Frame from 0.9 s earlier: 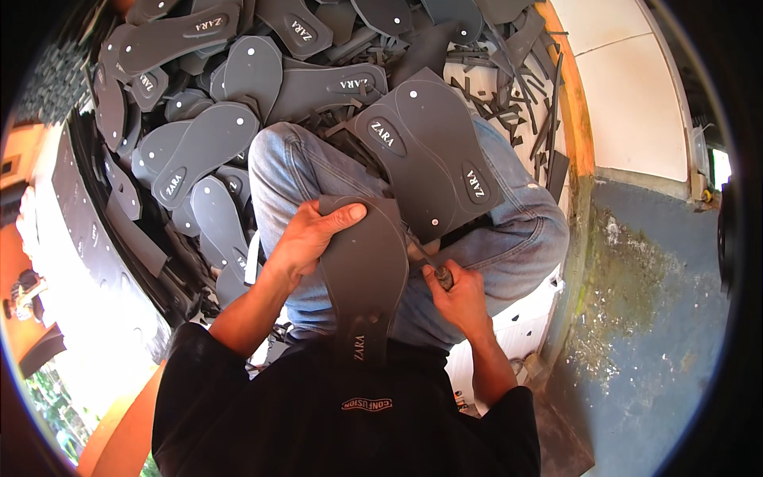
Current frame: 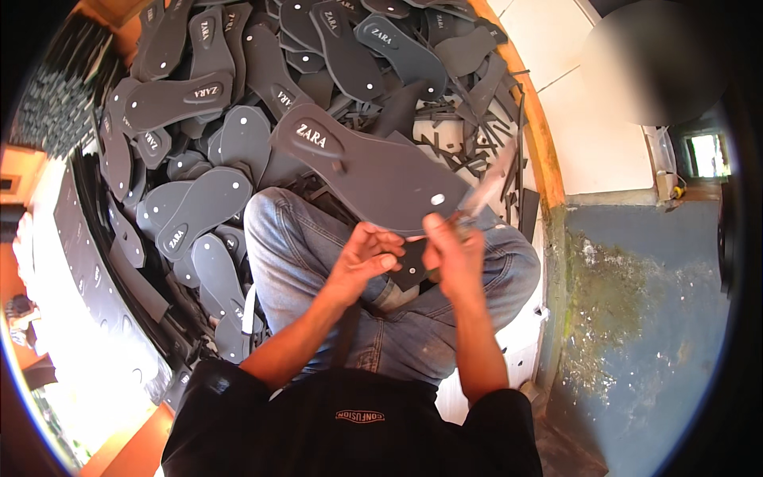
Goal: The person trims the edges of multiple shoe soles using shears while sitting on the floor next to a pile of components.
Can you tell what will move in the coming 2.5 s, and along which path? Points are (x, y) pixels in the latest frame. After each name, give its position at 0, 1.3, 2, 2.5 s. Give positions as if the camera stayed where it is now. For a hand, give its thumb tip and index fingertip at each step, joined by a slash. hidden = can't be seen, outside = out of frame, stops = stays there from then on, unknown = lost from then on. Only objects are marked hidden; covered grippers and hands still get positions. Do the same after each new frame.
dark gray ZARA shoe sole: (370, 171) (340, 301) (347, 337) (342, 221)
metal trimming knife: (479, 198) (415, 293) (396, 271) (464, 294)
left hand: (388, 251)/(392, 233) (320, 216)/(323, 223) (369, 263)/(367, 272) (389, 249)/(392, 242)
right hand: (433, 218)/(429, 231) (395, 323)/(401, 326) (388, 272)/(397, 276) (446, 295)/(455, 313)

